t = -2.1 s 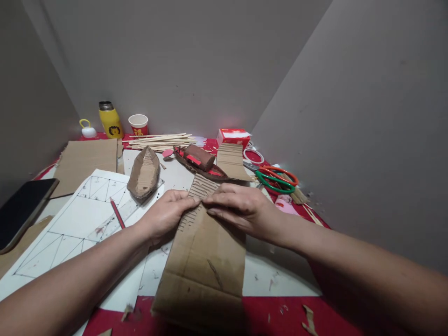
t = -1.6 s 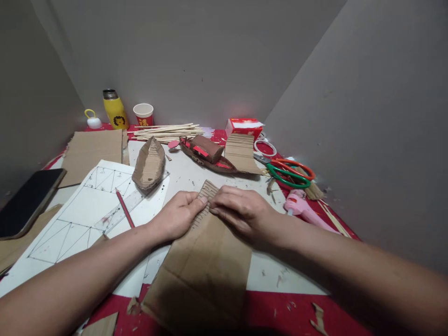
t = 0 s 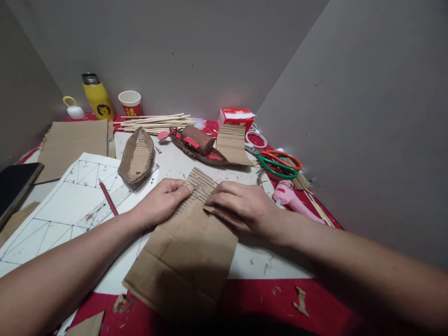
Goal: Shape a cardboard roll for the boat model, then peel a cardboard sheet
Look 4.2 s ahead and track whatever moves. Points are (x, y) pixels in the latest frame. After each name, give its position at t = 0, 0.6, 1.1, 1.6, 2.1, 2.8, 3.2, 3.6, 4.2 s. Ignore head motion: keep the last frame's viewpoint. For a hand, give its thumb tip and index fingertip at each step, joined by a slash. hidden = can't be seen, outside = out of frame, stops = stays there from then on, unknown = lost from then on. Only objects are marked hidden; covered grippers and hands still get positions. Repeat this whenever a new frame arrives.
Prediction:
partly peeled corrugated cardboard sheet: (194, 241) (196, 230) (195, 242) (194, 244) (193, 237) (192, 218) (193, 225) (191, 234) (190, 214)
left hand: (199, 188)/(195, 203) (196, 183)/(187, 199) (201, 189)/(197, 202) (202, 192)/(199, 206) (200, 189)/(195, 203) (197, 181)/(196, 183) (200, 185)/(202, 179) (203, 191)/(204, 184) (197, 178)/(194, 170)
right hand: (214, 210)/(207, 206) (249, 267)/(248, 274) (199, 203)/(197, 204) (201, 207)/(203, 211) (212, 225)/(208, 209) (243, 290)/(254, 297) (218, 210)/(206, 205) (203, 204)/(202, 207) (224, 248)/(229, 254)

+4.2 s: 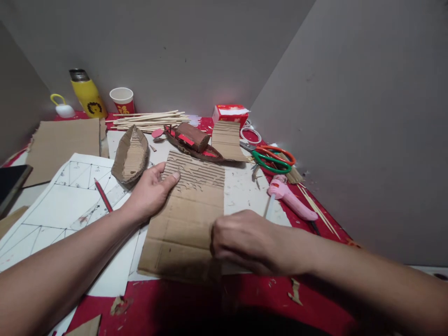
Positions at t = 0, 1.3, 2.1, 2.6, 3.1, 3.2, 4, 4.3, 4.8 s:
partly peeled corrugated cardboard sheet: (186, 213) (194, 214) (192, 205) (191, 204) (205, 184) (204, 187) (193, 188) (215, 229) (215, 248)
left hand: (192, 176)/(188, 168) (190, 178)/(191, 170) (185, 176)/(183, 169) (182, 165)/(185, 166) (174, 158)/(170, 162) (170, 152)/(169, 159) (167, 156)/(164, 150) (200, 195)/(215, 183) (214, 205)/(227, 190)
right hand: (219, 246)/(225, 251) (209, 188)/(225, 204) (209, 173)/(219, 182) (219, 149)/(207, 165) (248, 136)/(226, 150) (248, 135)/(226, 150) (240, 142)/(219, 177) (239, 152)/(228, 196) (238, 162)/(225, 210)

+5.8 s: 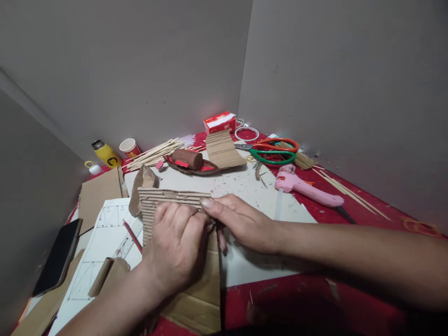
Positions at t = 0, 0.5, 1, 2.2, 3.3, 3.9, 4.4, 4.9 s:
partly peeled corrugated cardboard sheet: (199, 271) (198, 261) (199, 266) (194, 247) (189, 218) (179, 203) (185, 216) (184, 220)
left hand: (201, 224)/(207, 223) (200, 227)/(204, 228) (201, 226)/(206, 231) (206, 226)/(192, 242) (158, 190)/(151, 180) unknown
right hand: (198, 200)/(212, 234) (202, 192)/(212, 229) (201, 193)/(213, 228) (208, 196)/(232, 218) (224, 177)/(242, 206) (202, 175)/(203, 177) (212, 183)/(211, 194) (216, 176)/(211, 183)

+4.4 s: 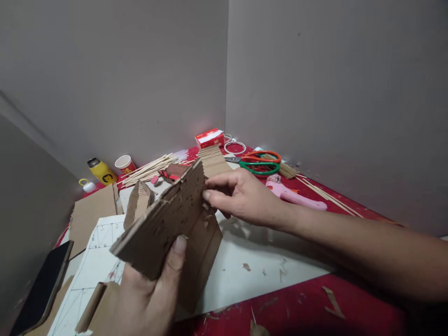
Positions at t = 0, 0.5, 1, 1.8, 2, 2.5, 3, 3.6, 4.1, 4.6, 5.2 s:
partly peeled corrugated cardboard sheet: (181, 229) (180, 232) (176, 242) (152, 225) (166, 238) (150, 218) (181, 241) (197, 212) (198, 205) (190, 215) (191, 231)
left hand: (182, 241)/(175, 217) (178, 246)/(158, 216) (161, 213)/(155, 195) (132, 195)/(133, 187) (151, 203)/(152, 191) (135, 195)/(137, 189) (152, 200)/(162, 201) (168, 213)/(178, 217) (172, 214)/(181, 214) (175, 215)/(184, 205) (150, 201)/(158, 191)
right hand: (205, 195)/(205, 206) (208, 188)/(204, 195) (205, 199)/(202, 200) (212, 235)/(220, 236) (203, 217)/(192, 206) (211, 272)/(228, 271) (197, 191)/(196, 184) (206, 167)/(200, 171) (206, 170)/(197, 170) (203, 174)/(196, 193) (197, 190)/(203, 205)

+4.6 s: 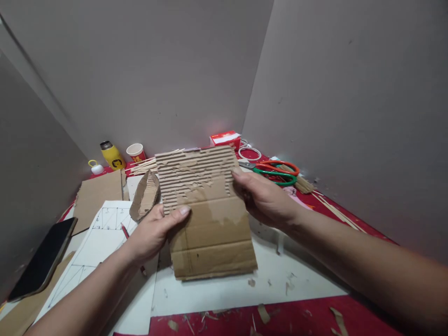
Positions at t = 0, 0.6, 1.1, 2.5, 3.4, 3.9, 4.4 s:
partly peeled corrugated cardboard sheet: (205, 210) (206, 226) (207, 242) (192, 233) (205, 241) (202, 229) (197, 185)
left hand: (189, 208)/(198, 199) (167, 189)/(174, 181) unknown
right hand: (227, 171)/(214, 189) (218, 186)/(219, 203) (189, 211)/(200, 214) (180, 208)/(182, 216) (193, 198)/(198, 205) (210, 185)/(209, 185) (212, 165)/(209, 170)

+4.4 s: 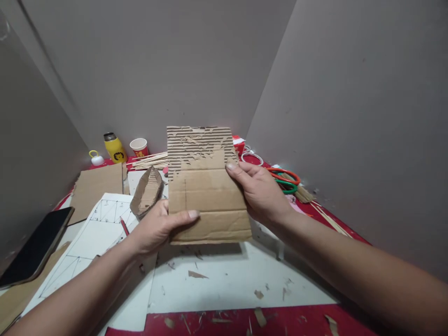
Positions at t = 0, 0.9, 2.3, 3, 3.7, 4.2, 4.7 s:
partly peeled corrugated cardboard sheet: (205, 184) (176, 182) (164, 175) (171, 183) (176, 182) (182, 188) (179, 182)
left hand: (201, 211)/(206, 200) (178, 188)/(189, 186) (182, 198)/(186, 204) (186, 203)/(193, 208) (190, 208)/(195, 221) (192, 209)/(202, 210) (197, 210)/(187, 231)
right hand: (223, 165)/(217, 170) (190, 237)/(186, 240) (188, 237)/(193, 245) (193, 243)/(195, 245) (197, 242)/(199, 252) (198, 246)/(197, 252) (200, 239)/(204, 248)

